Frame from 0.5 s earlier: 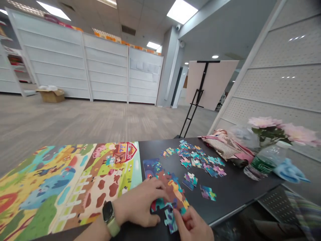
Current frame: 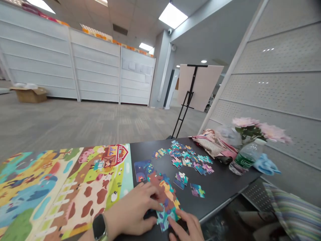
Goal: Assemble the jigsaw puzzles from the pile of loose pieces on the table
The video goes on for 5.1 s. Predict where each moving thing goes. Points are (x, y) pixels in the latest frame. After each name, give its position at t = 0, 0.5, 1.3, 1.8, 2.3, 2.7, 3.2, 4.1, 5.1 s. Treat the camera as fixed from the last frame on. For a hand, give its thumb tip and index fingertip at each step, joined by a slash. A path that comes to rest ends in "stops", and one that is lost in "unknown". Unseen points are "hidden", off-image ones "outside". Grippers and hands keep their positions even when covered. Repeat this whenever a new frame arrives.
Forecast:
teal spotted puzzle piece: hidden hidden hidden hidden (187, 154) (162, 206) (163, 204) hidden hidden
green and purple joined puzzle pieces: (198, 191) (198, 191) (197, 174) (202, 175) (209, 189) (209, 189) (209, 189) hidden hidden
left hand: (155, 225)/(166, 216) (159, 232)/(175, 216) (161, 205)/(158, 199) unknown

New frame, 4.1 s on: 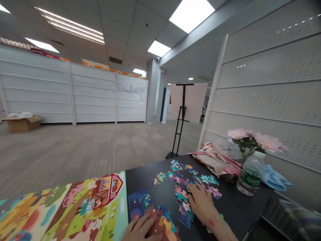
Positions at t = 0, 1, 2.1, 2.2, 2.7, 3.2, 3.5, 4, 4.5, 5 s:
navy and red puzzle piece: (181, 181) (179, 186) (142, 228) (142, 228) (137, 223) (136, 227) hidden hidden hidden hidden
teal and pink puzzle piece: hidden hidden hidden hidden (193, 192) (193, 192) (193, 192) (193, 191) (189, 207) hidden
left hand: outside/(162, 237) outside/(160, 229) (140, 229)/(144, 223) (140, 229)/(144, 224) (127, 218)/(136, 209) (140, 240)/(142, 233) (136, 229)/(141, 240) (136, 235)/(141, 239) (137, 236)/(140, 238) outside/(142, 232)
right hand: (189, 193)/(185, 185) (187, 189)/(181, 182) (172, 229)/(167, 228) (170, 232)/(165, 232) (168, 235)/(163, 236) (168, 236)/(162, 237) (167, 238)/outside (197, 194)/(193, 185) (191, 197)/(187, 196) (175, 186)/(176, 177)

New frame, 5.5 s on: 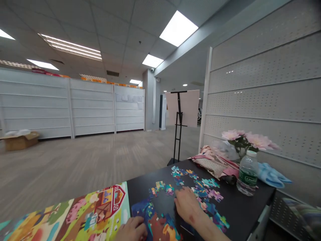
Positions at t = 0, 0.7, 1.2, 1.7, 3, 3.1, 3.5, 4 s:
teal and yellow puzzle piece: (160, 186) (160, 186) (160, 186) (170, 183) (171, 183) (172, 182) outside outside
left hand: outside outside/(142, 240) outside outside outside outside outside outside
right hand: (175, 198)/(173, 198) (169, 189)/(160, 184) (175, 183)/(168, 169) (171, 188)/(168, 178) (172, 181)/(168, 177) (173, 181)/(170, 178) (195, 240)/(191, 230) outside

